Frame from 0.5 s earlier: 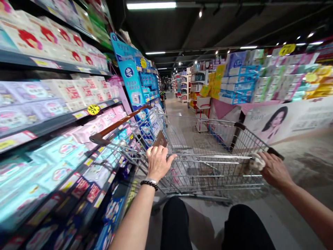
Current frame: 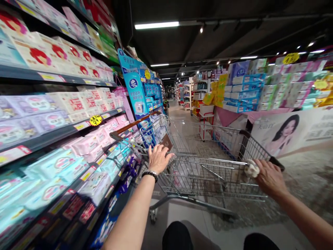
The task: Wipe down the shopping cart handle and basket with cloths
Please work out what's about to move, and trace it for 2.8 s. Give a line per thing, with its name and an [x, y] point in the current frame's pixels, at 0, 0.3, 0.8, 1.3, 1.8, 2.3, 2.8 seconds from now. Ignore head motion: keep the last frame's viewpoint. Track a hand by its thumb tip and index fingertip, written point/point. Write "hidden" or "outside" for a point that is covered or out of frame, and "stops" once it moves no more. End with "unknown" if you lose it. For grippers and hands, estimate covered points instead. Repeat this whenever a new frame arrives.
metal wire shopping cart: [195, 167] [193, 161] [200, 163] [199, 160] [194, 160] [198, 158] [202, 155]
white cleaning cloth: [252, 169] [232, 168] [232, 190] [224, 186] [248, 144] [262, 172] [231, 201]
left hand: [173, 154]/[169, 151] [175, 160]/[172, 150] [218, 165]/[215, 157] unknown
right hand: [254, 171]/[252, 167] [238, 169]/[234, 163] [234, 187]/[228, 178] [223, 187]/[219, 180] [249, 148]/[248, 145] [266, 178]/[260, 173] [225, 208]/[222, 197]

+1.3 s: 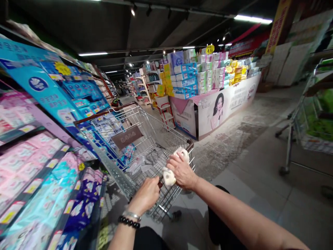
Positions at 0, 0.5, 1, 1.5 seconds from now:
white cleaning cloth: [172, 172] [185, 129] [195, 148] [184, 179]
right hand: [170, 174]/[167, 169] [186, 133]/[185, 130] [197, 152]/[195, 149] [180, 188]/[178, 180]

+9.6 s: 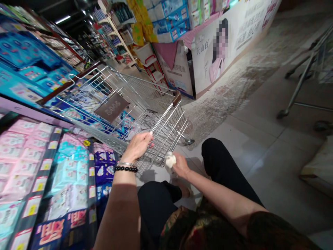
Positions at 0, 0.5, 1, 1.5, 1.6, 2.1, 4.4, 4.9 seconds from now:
metal wire shopping cart: [130, 119] [133, 115] [134, 113] [133, 113] [135, 112] [134, 116] hidden [131, 115]
white cleaning cloth: [176, 135] [180, 132] [184, 121] [171, 142] [169, 148] [167, 160] [187, 117] [178, 106]

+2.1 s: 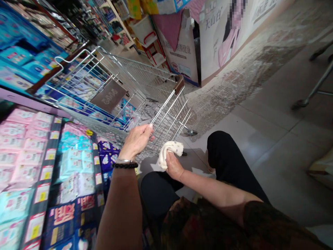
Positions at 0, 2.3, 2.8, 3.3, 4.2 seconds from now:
metal wire shopping cart: [130, 106] hidden [128, 104] [114, 121] [107, 135]
white cleaning cloth: [169, 152] [191, 107] [182, 94] [174, 97] [152, 104]
right hand: [167, 165]/[162, 150] [191, 108]/[190, 105] [182, 96]/[179, 94] unknown

